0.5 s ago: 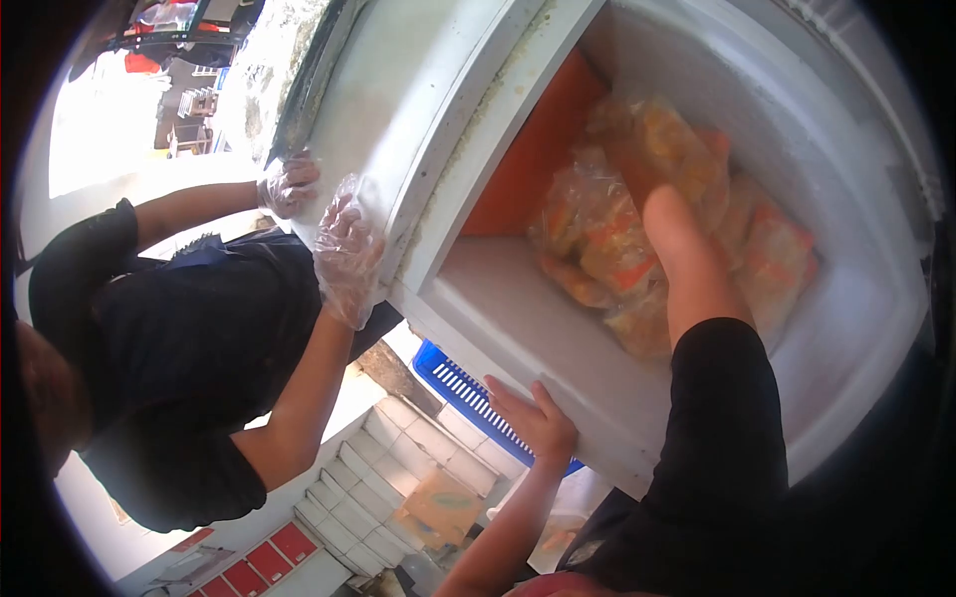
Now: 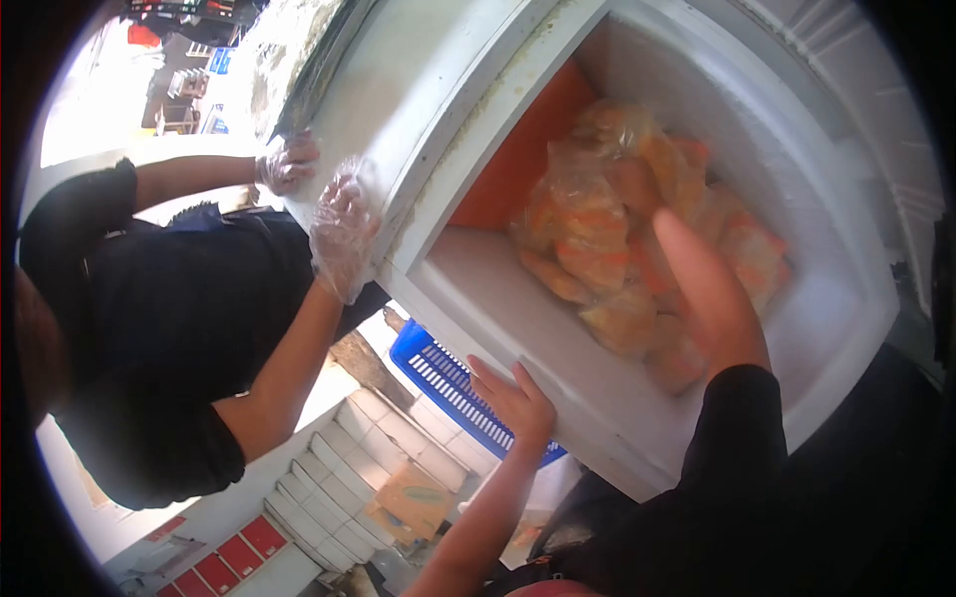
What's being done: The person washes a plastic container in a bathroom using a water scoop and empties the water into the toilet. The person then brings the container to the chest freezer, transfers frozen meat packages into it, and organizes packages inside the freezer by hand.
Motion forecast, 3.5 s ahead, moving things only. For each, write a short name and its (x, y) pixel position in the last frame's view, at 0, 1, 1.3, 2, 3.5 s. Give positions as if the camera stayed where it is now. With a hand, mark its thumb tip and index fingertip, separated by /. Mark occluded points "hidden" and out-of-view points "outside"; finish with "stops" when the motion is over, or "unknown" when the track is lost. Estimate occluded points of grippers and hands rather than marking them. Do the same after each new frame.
translucent plastic bag of frozen meat: (642, 157) (622, 504) outside (521, 412) hidden
left hand: (521, 366)/(474, 361) (510, 379)/(466, 373) (489, 457)/(451, 435) (504, 507)/(498, 496) (565, 389)/(544, 365)
right hand: (611, 175)/(614, 173) (652, 562)/(663, 553) outside (525, 428)/(528, 421) (568, 404)/(574, 392)

